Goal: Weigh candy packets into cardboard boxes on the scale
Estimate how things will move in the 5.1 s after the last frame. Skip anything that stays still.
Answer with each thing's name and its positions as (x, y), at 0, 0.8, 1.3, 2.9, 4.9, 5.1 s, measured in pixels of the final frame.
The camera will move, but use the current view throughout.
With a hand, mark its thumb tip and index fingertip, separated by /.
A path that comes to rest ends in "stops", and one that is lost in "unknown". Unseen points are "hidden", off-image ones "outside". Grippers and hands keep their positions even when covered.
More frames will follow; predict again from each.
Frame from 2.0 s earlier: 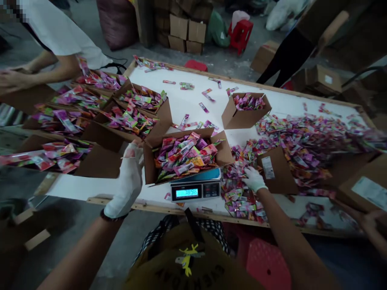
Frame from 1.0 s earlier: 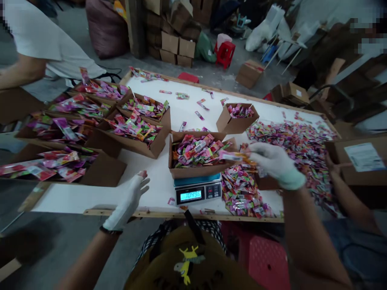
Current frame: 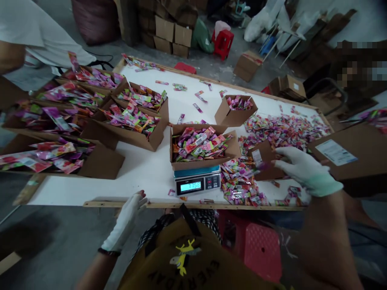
open cardboard box of candy packets: (200, 147) (200, 147) (200, 147) (163, 156) (121, 121) (121, 121)
few pink candy packets: hidden (218, 139) (265, 159) hidden hidden hidden
left hand: (141, 194)/(143, 193) (146, 196)/(148, 194) (154, 188)/(156, 188) (141, 166)/(148, 169) (247, 141)/(245, 142) (262, 142)/(260, 144)
right hand: (271, 160)/(270, 155) (221, 137)/(219, 138) (284, 156)/(284, 158) (199, 164)/(198, 159) (274, 182)/(271, 180) (273, 182)/(269, 180)

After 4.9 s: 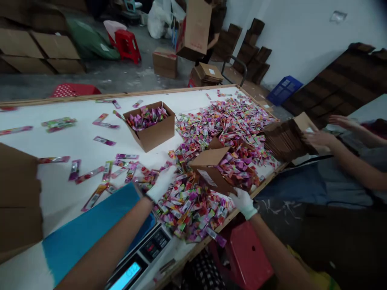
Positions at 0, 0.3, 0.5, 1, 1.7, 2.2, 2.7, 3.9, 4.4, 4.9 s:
open cardboard box of candy packets: (219, 169) (215, 168) (203, 173) (66, 256) (69, 270) stops
handful of purple candy packets: hidden hidden hidden hidden outside (16, 268) hidden hidden hidden hidden
left hand: (177, 166)/(177, 167) (197, 153)/(198, 155) unknown
right hand: (229, 191)/(226, 188) (228, 195)/(224, 192) (213, 206)/(209, 204) (117, 270)/(109, 269) outside (42, 256)/(30, 240) (126, 218)/(130, 166) (163, 195)/(162, 185) (183, 224)/(177, 220) (184, 186)/(184, 184)

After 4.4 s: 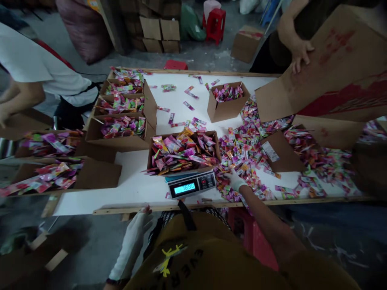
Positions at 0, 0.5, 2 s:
left hand: (145, 208)/(148, 208) (150, 205)/(153, 204) (153, 204)/(155, 203)
right hand: (230, 175)/(225, 171) (247, 146)/(244, 147) (226, 176)/(229, 177)

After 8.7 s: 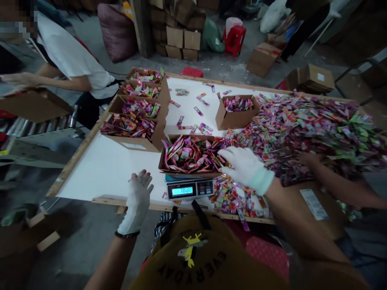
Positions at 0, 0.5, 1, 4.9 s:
left hand: (134, 174)/(147, 172) (137, 183)/(147, 179) (139, 175)/(149, 173) (144, 177)/(146, 176)
right hand: (221, 166)/(218, 154) (224, 151)/(217, 149) (257, 162)/(258, 146) (225, 146)/(222, 138)

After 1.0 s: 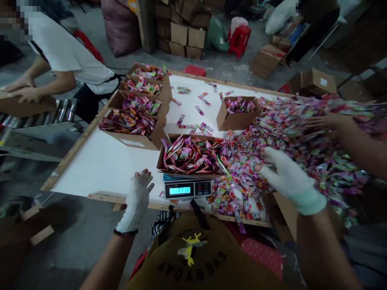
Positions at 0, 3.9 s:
right hand: (257, 166)/(259, 150) (226, 148)/(223, 139)

